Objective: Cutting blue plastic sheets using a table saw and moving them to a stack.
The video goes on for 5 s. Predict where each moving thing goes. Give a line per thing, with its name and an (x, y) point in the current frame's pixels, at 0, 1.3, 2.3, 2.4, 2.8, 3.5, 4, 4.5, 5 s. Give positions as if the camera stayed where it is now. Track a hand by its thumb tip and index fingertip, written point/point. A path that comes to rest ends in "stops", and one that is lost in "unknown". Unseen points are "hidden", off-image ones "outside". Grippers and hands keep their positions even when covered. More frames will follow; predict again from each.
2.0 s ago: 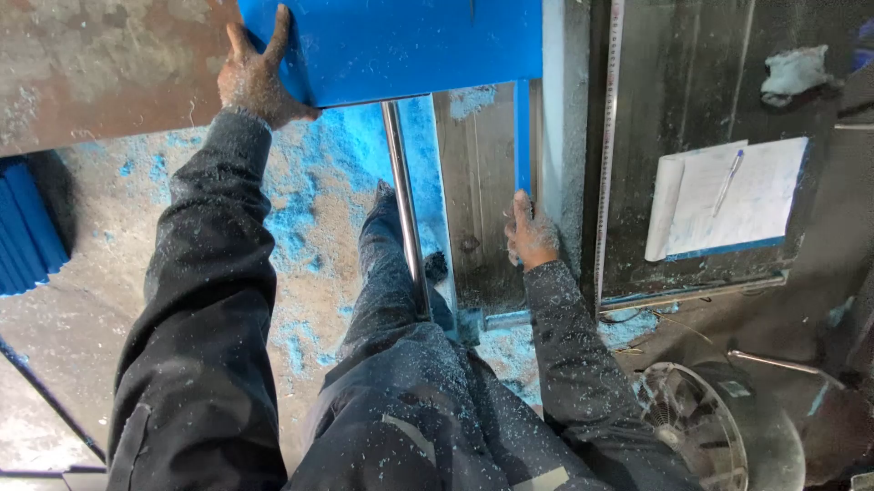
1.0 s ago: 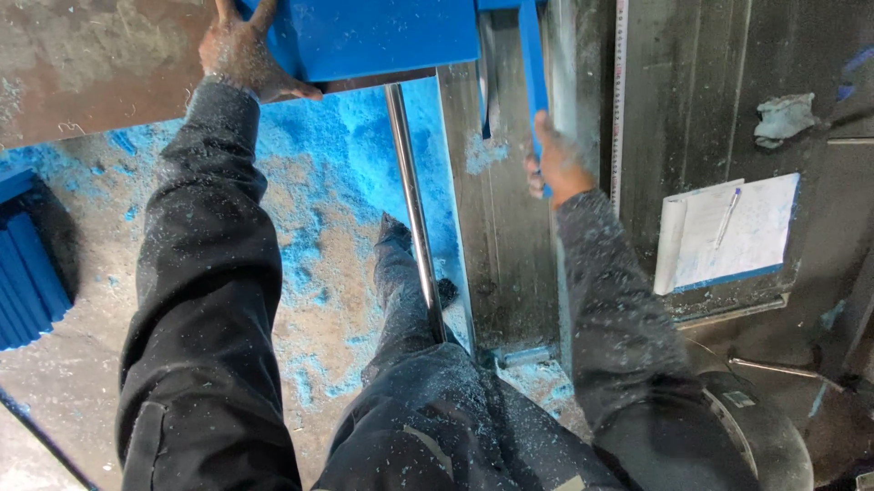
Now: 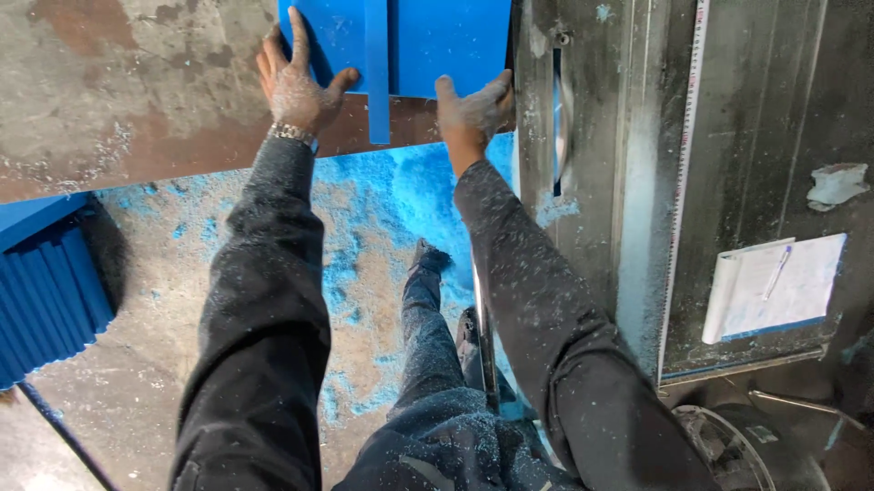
large blue plastic sheet: (410, 45) (395, 180) (417, 259) (421, 259) (428, 273) (491, 258) (496, 249) (498, 243) (497, 241)
blue plastic push stick: (378, 65) (386, 221) (505, 315) (509, 319) (520, 344) (586, 410) (583, 401) (586, 391) (568, 387)
rusty metal sliding saw table: (164, 89) (186, 179) (243, 257) (242, 251) (224, 230) stops
left hand: (354, 80)/(293, 8) (255, 211)/(274, 187) (326, 337)/(346, 325) (341, 333)/(322, 353) (376, 314)/(337, 301) (441, 305)/(403, 277) (450, 283)/(411, 251) (458, 274)/(414, 243) (454, 270)/(412, 237)
right hand: (444, 79)/(515, 65) (425, 303)/(425, 282) (509, 373)/(522, 341) (509, 372)/(524, 345) (507, 397)/(510, 378) (561, 414)/(554, 402) (564, 400)/(559, 387) (569, 391)/(561, 376) (547, 388)/(542, 375)

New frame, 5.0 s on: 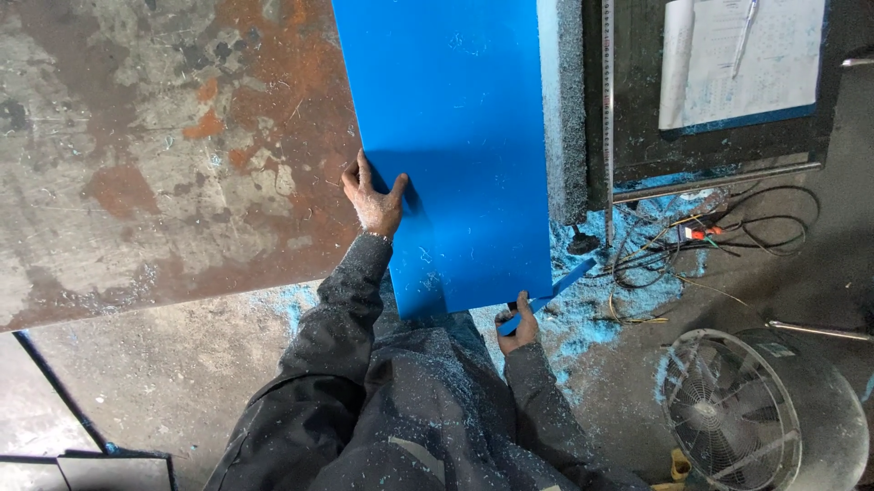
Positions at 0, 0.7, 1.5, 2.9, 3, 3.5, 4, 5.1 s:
large blue plastic sheet: (448, 153) (454, 161) (451, 164) (463, 156) (463, 157) (463, 166) (465, 170) (463, 161)
blue plastic push stick: (548, 296) (545, 299) (540, 300) (538, 292) (539, 291) (538, 289) (544, 284) (535, 272)
rusty metal sliding saw table: (191, 157) (191, 157) (191, 157) (197, 176) (198, 176) (203, 180) (207, 184) (195, 184)
left hand: (404, 176)/(358, 149) (402, 170)/(356, 144) (401, 157)/(353, 133) (352, 281)/(358, 234) (354, 282)/(358, 233) (352, 272)/(357, 227) (355, 271)/(359, 221) (404, 268)/(369, 205)
right hand: (525, 297)/(523, 291) (523, 293)/(522, 283) (520, 300)/(512, 287) (525, 290)/(517, 275) (526, 290)/(517, 275) (526, 286)/(519, 270) (534, 278)/(523, 261) (533, 264)/(521, 246)

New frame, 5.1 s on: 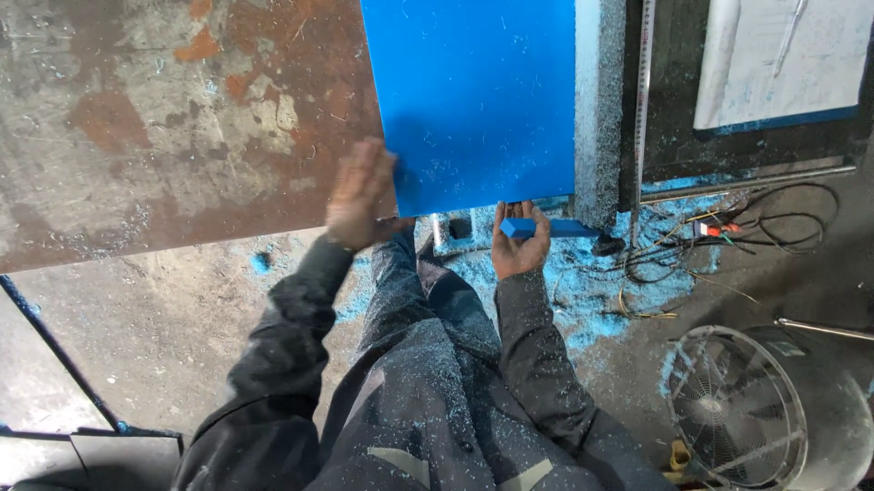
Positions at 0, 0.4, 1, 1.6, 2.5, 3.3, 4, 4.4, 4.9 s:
large blue plastic sheet: (475, 101) (479, 115) (479, 123) (468, 79) (477, 93) (476, 72) (478, 55) (478, 46) (475, 22)
blue plastic push stick: (546, 228) (554, 282) (554, 264) (553, 250) (556, 233) (557, 185) (560, 167) (561, 157) (558, 125)
rusty metal sliding saw table: (188, 120) (222, 124) (234, 134) (192, 107) (230, 120) (248, 111) (239, 109) (244, 98) (244, 71)
left hand: (409, 215)/(374, 144) (437, 210)/(430, 154) (430, 216)/(429, 154) (427, 200)/(423, 141) (435, 190)/(428, 123) (430, 147)/(423, 78) (429, 128)/(423, 57) (425, 118)/(420, 42) (415, 88)/(408, 3)
right hand: (545, 218)/(532, 202) (536, 285)/(528, 288) (563, 313)/(560, 301) (558, 286)/(545, 282) (562, 265)/(546, 264) (563, 217)/(549, 221) (569, 196)/(552, 200) (568, 183)/(551, 188) (567, 151)/(549, 160)

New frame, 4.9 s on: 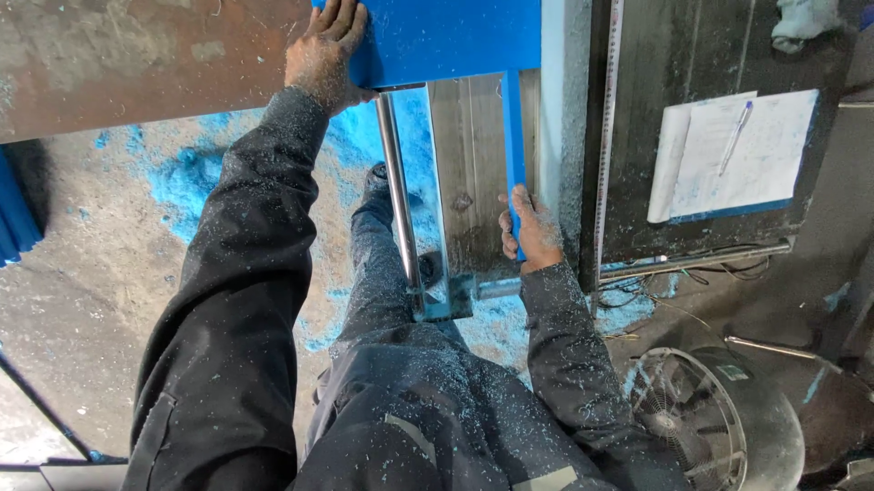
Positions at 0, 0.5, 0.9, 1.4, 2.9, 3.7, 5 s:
large blue plastic sheet: (434, 41) (449, 19) (445, 5) outside outside (208, 9) (318, 178)
blue plastic push stick: (515, 164) (518, 136) (519, 119) (525, 67) (250, 45) (275, 117) (371, 275)
rusty metal sliding saw table: (150, 61) (153, 43) (154, 29) (150, 17) outside outside (110, 180)
left hand: (368, 101)/(362, 8) (370, 73)/outside (371, 58)/outside (374, 46)/outside unknown
right hand: (520, 194)/(503, 199) (521, 169)/(505, 177) (525, 150)/(508, 162) (536, 85)/(516, 114) (294, 144)/(320, 124) (325, 188)/(354, 155) (365, 305)/(393, 285)

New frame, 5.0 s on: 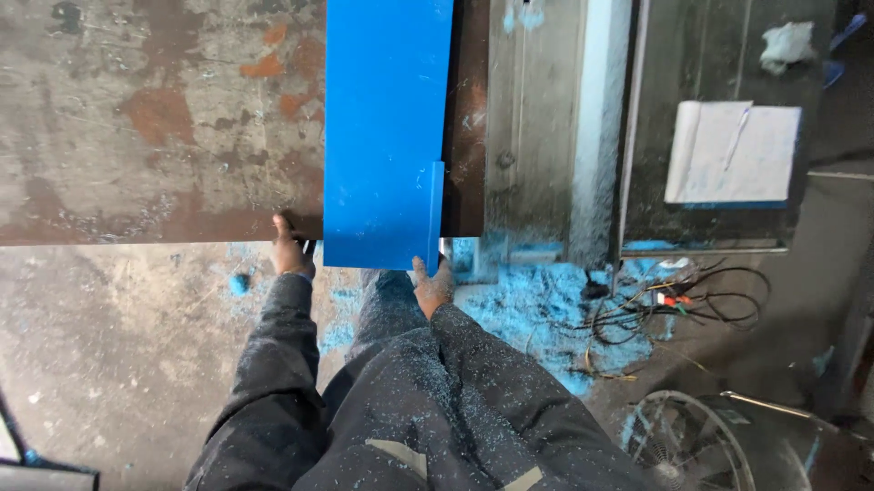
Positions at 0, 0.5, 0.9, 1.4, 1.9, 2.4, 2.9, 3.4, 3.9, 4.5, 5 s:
large blue plastic sheet: (386, 134) (440, 168) (488, 169) (508, 159) (510, 158) (516, 155) (515, 148) (514, 131) (515, 124) (512, 123) (510, 104)
blue plastic push stick: (434, 218) (514, 292) (567, 326) (576, 307) (570, 301) (515, 259) (365, 136) stops
rusty metal sliding saw table: (191, 123) (237, 103) stops
left hand: (273, 218)/(283, 221) (407, 186)/(377, 159) (473, 202)/(438, 166) (485, 188)/(454, 150) (488, 166)/(461, 129) (464, 142)/(449, 122) (452, 141)/(437, 126) (481, 138)/(455, 100) (483, 135)/(458, 95) (478, 132)/(453, 93) (476, 102)/(449, 64)
right hand: (415, 263)/(436, 253) (480, 318)/(481, 321) (542, 328)/(536, 322) (553, 316)/(547, 313) (546, 308)/(539, 306) (488, 305)/(493, 308) (412, 249)/(421, 246) (503, 261)/(491, 272) (507, 258)/(482, 287) (490, 268)/(482, 278) (494, 241)/(485, 251)

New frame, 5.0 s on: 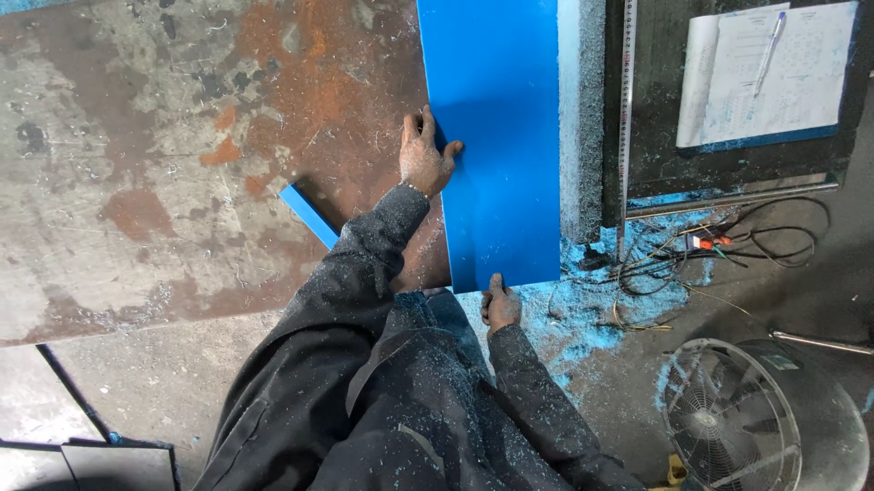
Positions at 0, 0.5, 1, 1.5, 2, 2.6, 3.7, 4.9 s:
large blue plastic sheet: (496, 143) (496, 118) (508, 107) (507, 107) (518, 118) (505, 114) (514, 71) (505, 46)
blue plastic push stick: (324, 232) (324, 232) (324, 232) (324, 232) (342, 226) (460, 292) (547, 246) (547, 212)
left hand: (459, 143)/(423, 106) (460, 104)/(422, 63) (460, 191)/(438, 129) (469, 232)/(450, 156) (464, 213)/(458, 149) (456, 217)/(447, 135) (456, 177)/(452, 103) (455, 171)/(443, 94)
right hand: (497, 276)/(489, 283) (496, 243)/(488, 259) (502, 225)/(491, 243) (503, 211)/(492, 224) (391, 297)/(409, 274) (476, 332)/(481, 328) (543, 286)/(544, 293) (544, 256)/(546, 270)

